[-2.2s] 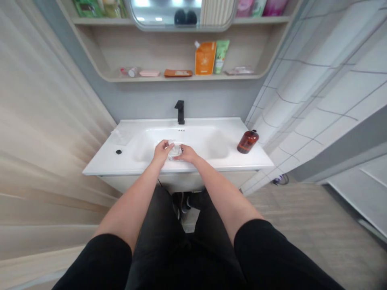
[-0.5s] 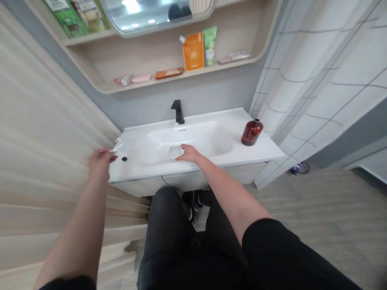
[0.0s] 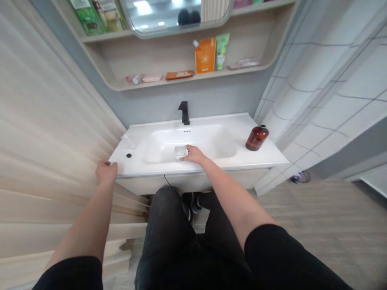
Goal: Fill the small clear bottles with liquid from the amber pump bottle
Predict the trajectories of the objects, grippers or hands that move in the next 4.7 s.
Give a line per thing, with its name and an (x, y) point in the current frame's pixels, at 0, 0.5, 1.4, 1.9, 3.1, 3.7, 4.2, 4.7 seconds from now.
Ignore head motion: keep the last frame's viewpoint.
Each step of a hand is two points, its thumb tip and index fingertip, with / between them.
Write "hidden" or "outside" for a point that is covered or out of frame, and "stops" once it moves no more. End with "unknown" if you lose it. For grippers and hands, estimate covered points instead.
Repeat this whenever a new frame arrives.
white pump top with tube: (111, 164) (104, 172) (121, 162) stops
large amber bottle: (256, 138) (256, 138) (256, 138) (256, 138) (256, 138) (249, 136) (196, 146) (191, 149)
left hand: (117, 164)/(111, 163) (127, 164)/(120, 160) (178, 156)/(179, 145) stops
right hand: (180, 160)/(183, 152) (180, 160)/(182, 152) (178, 157)/(181, 148) (177, 158)/(181, 150) (252, 139)/(279, 129) (239, 139)/(250, 133) (193, 154)/(195, 142) (190, 159)/(190, 146)

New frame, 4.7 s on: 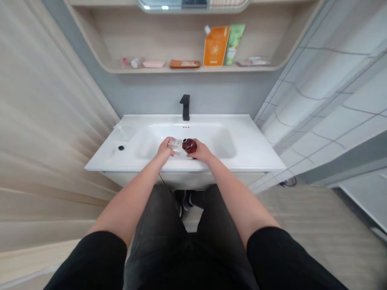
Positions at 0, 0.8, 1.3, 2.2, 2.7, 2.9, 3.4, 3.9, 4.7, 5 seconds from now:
small clear plastic bottle: (175, 146) (176, 143) (177, 140) (178, 137) stops
left hand: (174, 152)/(175, 141) (172, 149)/(176, 139) (172, 146)/(178, 137) (175, 141)/(178, 133) (177, 141)/(178, 132) stops

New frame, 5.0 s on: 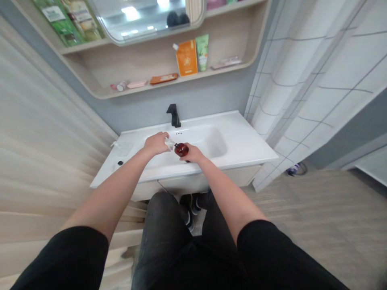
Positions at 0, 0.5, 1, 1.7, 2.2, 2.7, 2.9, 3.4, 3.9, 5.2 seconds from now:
small clear plastic bottle: (169, 143) (169, 143) (169, 142) (170, 142) (170, 142) (172, 139) (172, 139) (173, 137) (175, 136) (178, 133)
left hand: (170, 148)/(169, 139) (170, 148)/(169, 139) (170, 147)/(169, 138) (168, 146)/(170, 138) (169, 145)/(171, 137) (171, 144)/(172, 136) (171, 143)/(173, 135) (171, 141)/(174, 134) (173, 141)/(176, 134) (178, 141)/(182, 132)

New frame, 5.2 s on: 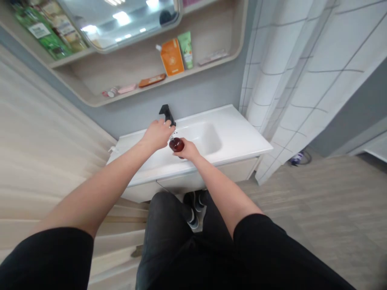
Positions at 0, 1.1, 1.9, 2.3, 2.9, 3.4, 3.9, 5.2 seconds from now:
small clear plastic bottle: (169, 133) (171, 131) (163, 155) (163, 156) (160, 156) (168, 157) (172, 156) (178, 153)
white pump top with tube: (113, 175) (113, 175) (113, 175) (113, 175) (113, 175) (113, 175) (113, 175) (127, 157)
large amber bottle: (177, 146) (177, 145) (181, 146) (198, 136) (239, 129) stops
left hand: (170, 140)/(174, 132) (171, 139)/(176, 132) (159, 162)/(158, 153) (162, 164)/(161, 153) (160, 163)/(159, 153) (166, 165)/(164, 152) (173, 166)/(170, 153) (130, 159)/(128, 156)
right hand: (173, 155)/(177, 142) (173, 155)/(176, 141) (174, 153)/(179, 141) (190, 142)/(198, 131) (230, 134)/(243, 122) (182, 162)/(181, 149) (172, 163)/(173, 150) (177, 162)/(177, 150)

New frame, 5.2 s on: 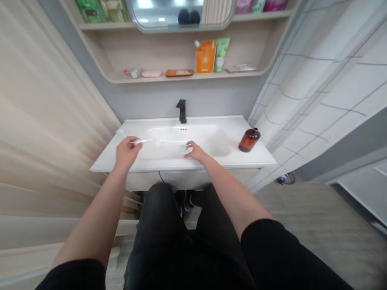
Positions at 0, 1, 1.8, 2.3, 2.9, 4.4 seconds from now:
white pump top with tube: (137, 143) (177, 148) stops
left hand: (142, 145)/(139, 142) (180, 150)/(177, 151) (178, 152)/(179, 147) (178, 153)/(178, 149) (178, 151)/(178, 147) (182, 153)/(179, 142)

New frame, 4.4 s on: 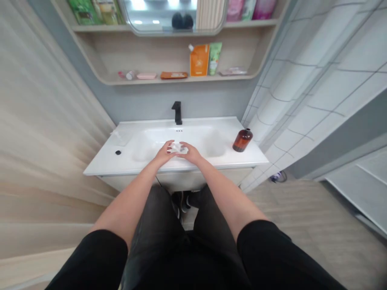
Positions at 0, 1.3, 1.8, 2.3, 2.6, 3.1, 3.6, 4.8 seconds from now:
small clear plastic bottle: (180, 151) hidden (104, 155) stops
white pump top with tube: (174, 147) hidden (96, 148) stops
large amber bottle: (242, 140) (242, 140) (242, 140) (242, 140) (242, 140) (243, 140) (242, 141) (198, 214)
black screw cap: (118, 152) (118, 152) (139, 152) (157, 153) (165, 155) (165, 155) (165, 154) (192, 216)
right hand: (177, 156)/(178, 143) (180, 151)/(179, 151) (180, 150)/(180, 153) (180, 152)/(180, 153) (193, 153)/(195, 153) (236, 144)/(253, 135) (231, 144)/(242, 139) (185, 241)/(189, 200)

